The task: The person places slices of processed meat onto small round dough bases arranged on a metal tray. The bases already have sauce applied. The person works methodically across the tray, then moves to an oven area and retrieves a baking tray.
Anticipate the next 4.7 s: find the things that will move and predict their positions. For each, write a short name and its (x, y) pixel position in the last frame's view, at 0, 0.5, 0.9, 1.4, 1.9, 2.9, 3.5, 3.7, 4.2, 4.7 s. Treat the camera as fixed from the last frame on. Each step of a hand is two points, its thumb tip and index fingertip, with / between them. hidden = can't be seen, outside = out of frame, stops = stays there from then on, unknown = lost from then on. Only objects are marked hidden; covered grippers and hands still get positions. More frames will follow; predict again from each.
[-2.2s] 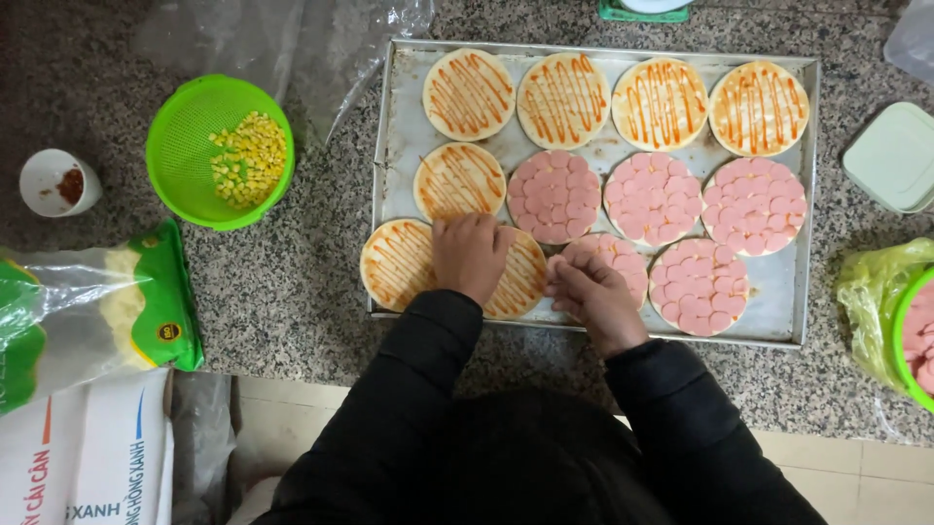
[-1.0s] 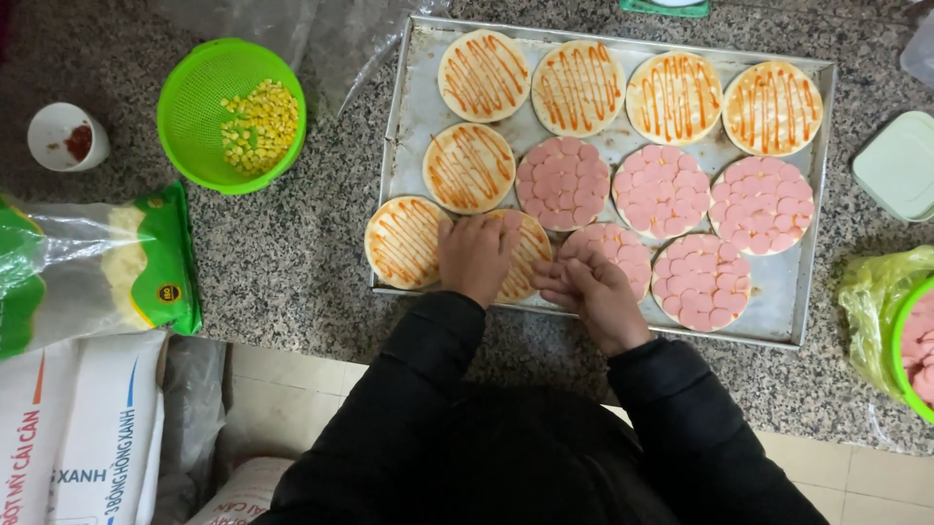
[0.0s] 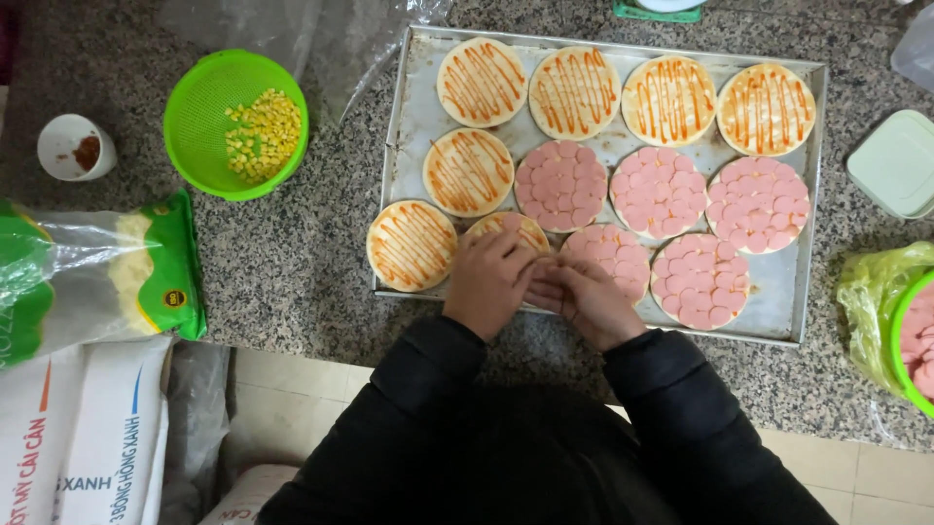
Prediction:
left hand: (538, 266)/(529, 262) (541, 276)/(538, 274) (517, 266)/(509, 268) (510, 248)/(493, 262) (536, 267)/(527, 271) (508, 266)/(494, 272) (501, 281)/(491, 285) (504, 286)/(491, 294) (503, 285)/(488, 298) (510, 279)/(521, 270)
right hand: (546, 267)/(530, 265) (545, 257)/(540, 263) (569, 257)/(565, 260) (571, 260)/(565, 264) (549, 263)/(542, 266) (564, 265)/(564, 272) (537, 281)/(532, 276) (550, 274)/(542, 272) (555, 276)/(543, 274) (578, 249)/(563, 256)

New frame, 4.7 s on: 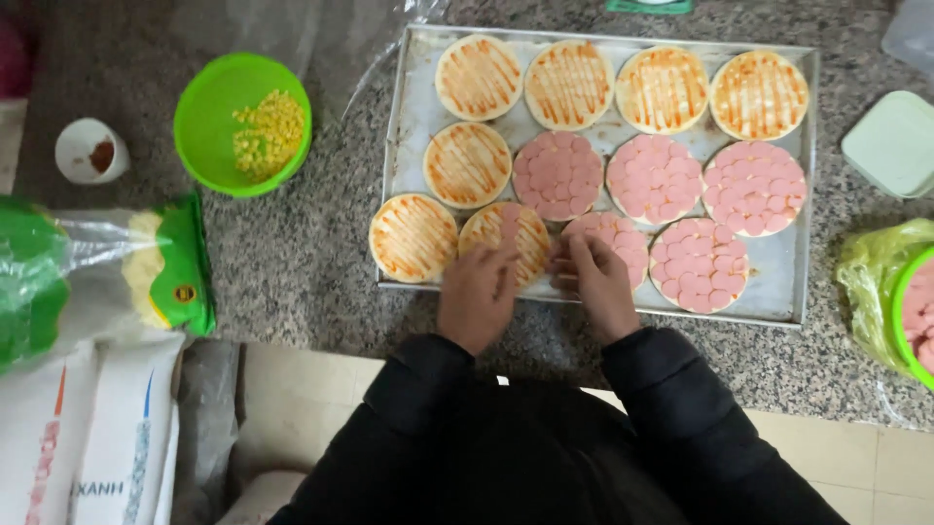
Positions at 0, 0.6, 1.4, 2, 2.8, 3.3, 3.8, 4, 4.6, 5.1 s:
handful of pink meat slices: hidden hidden (929, 334) (904, 293) outside (732, 265) (557, 253) (537, 248) (559, 235) (543, 234)
left hand: (509, 261)/(519, 253) (697, 323)/(706, 313) (753, 318)/(757, 315) (744, 317)/(747, 316) (741, 318)/(746, 317) (732, 266)/(742, 247) (548, 236)/(545, 229) (521, 235)/(505, 236) (501, 214)/(492, 217) (495, 209)/(479, 216)
right hand: (575, 232)/(562, 240) (805, 253)/(803, 239) (917, 340)/(932, 336) (875, 310)/(885, 283) outside (762, 237)/(728, 259) (553, 243)/(541, 247) (541, 234)/(531, 237) (558, 227)/(557, 223) (543, 228)/(548, 227)

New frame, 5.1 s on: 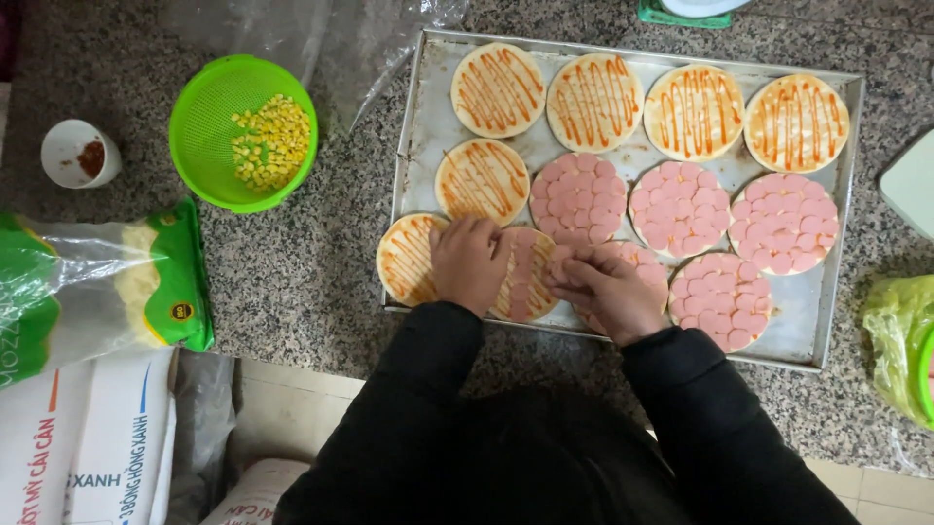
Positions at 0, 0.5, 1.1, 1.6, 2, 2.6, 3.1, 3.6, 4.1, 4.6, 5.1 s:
handful of pink meat slices: (560, 265) (534, 277) (557, 277) (551, 273) (555, 275) (544, 278) (543, 274) (540, 276) (543, 280) stops
left hand: (511, 236)/(494, 242) (525, 263)/(516, 272) (498, 239)/(480, 248) (489, 235)/(475, 243) (502, 233)/(482, 240) (515, 261)/(506, 261) (489, 251)/(472, 260) (490, 243)/(468, 265) (491, 245)/(465, 269) (524, 279)/(514, 283) (487, 270)/(479, 271)
right hand: (561, 259)/(566, 258) (530, 275)/(529, 269) (557, 263)/(547, 264) (554, 265)/(543, 266) (556, 261)/(545, 265) (544, 262)/(540, 267) (540, 267)/(543, 266) (539, 267)/(539, 269) (545, 266)/(539, 268) (527, 265)/(525, 273) (537, 263)/(537, 276)

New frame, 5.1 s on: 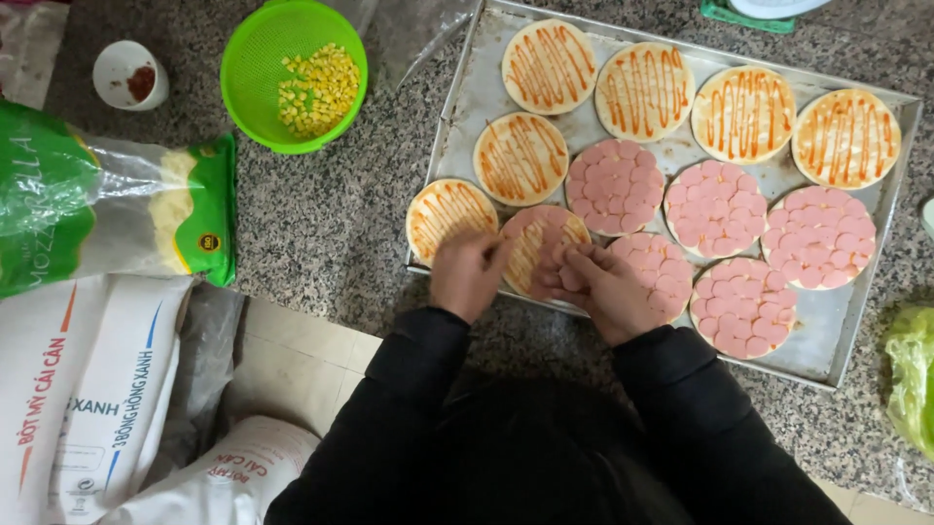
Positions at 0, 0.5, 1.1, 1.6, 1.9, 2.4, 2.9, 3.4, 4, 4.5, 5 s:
left hand: (514, 246)/(505, 247) (512, 244)/(490, 252) (521, 270)/(511, 266) (511, 266)/(493, 271) (512, 262)/(491, 270) (553, 279)/(545, 268) (500, 262)/(484, 271) (514, 274)/(503, 288) (544, 271)/(557, 254) (547, 266)/(545, 256) (517, 239)/(505, 242)
right hand: (566, 244)/(563, 257) (568, 252)/(566, 259) (543, 273)/(534, 267) (579, 261)/(564, 256) (576, 262)/(559, 252) (558, 268)/(550, 252) (580, 259)/(572, 251) (572, 265)/(572, 254) (549, 278)/(549, 264) (559, 272)/(554, 263) (583, 253)/(574, 250)

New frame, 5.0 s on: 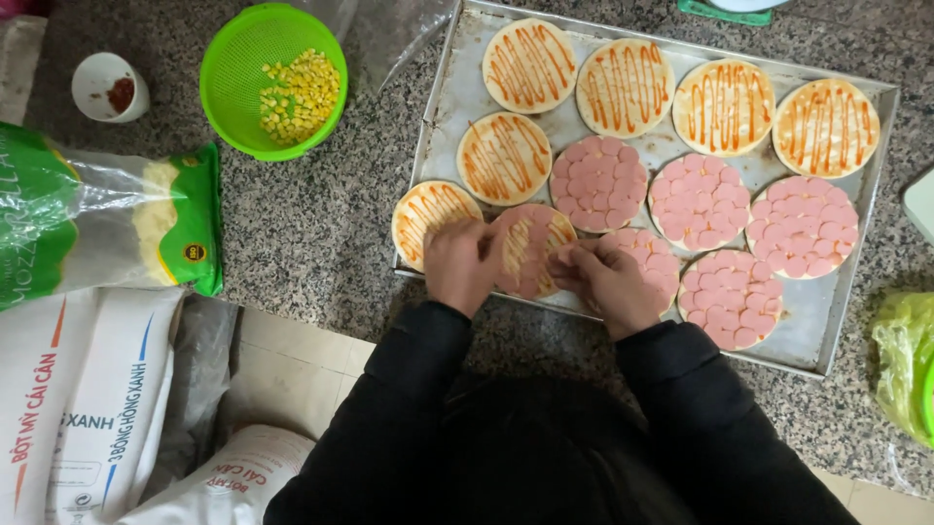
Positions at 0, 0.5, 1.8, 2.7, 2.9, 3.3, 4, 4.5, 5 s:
handful of pink meat slices: (565, 262) (569, 258) (567, 264) (544, 277) (542, 280) (565, 267) (563, 267) (548, 269) (545, 268)
left hand: (505, 238)/(493, 241) (526, 222)/(511, 227) (517, 235)/(505, 255) (538, 276)/(528, 259) (523, 264)/(517, 258) (523, 265)/(510, 272) (533, 256)/(527, 266) (537, 257)/(527, 258) (534, 257)/(525, 258)
right hand: (571, 250)/(563, 247) (574, 251)/(571, 246) (574, 256)/(564, 253) (542, 272)/(534, 265) (548, 272)/(534, 263) (574, 268)/(564, 238) (574, 250)/(553, 251) (548, 267)/(538, 251) (545, 269)/(541, 253)

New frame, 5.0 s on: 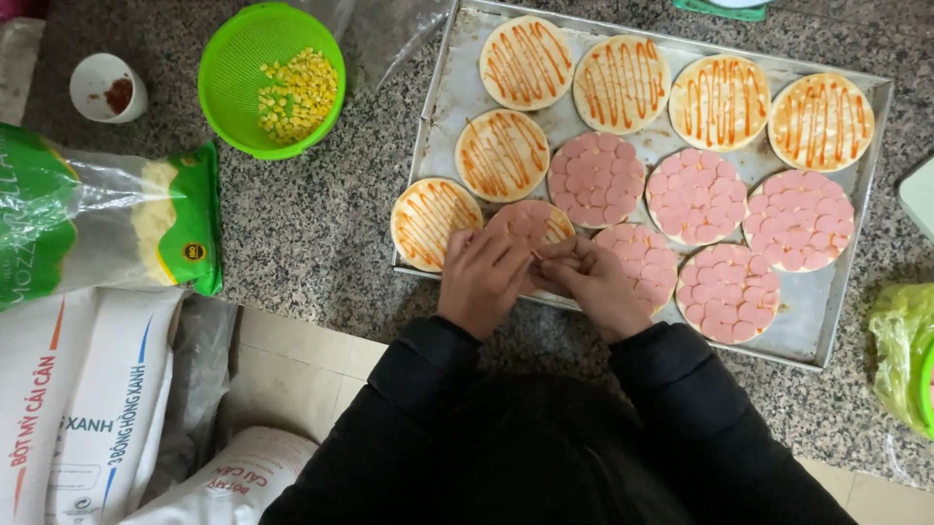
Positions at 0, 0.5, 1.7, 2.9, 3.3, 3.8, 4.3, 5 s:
handful of pink meat slices: hidden hidden hidden outside outside outside (778, 334) (620, 299)
left hand: (532, 254)/(523, 255) (494, 233)/(484, 238) (506, 236)/(489, 247) (744, 367)/(732, 363) (742, 364)/(734, 358) (741, 366)/(732, 361) (810, 358)/(811, 343) (619, 304)/(604, 301)
right hand: (543, 266)/(539, 251) (556, 252)/(545, 245) (577, 252)/(562, 249) outside outside outside (809, 309)/(786, 316) (634, 269)/(616, 266)

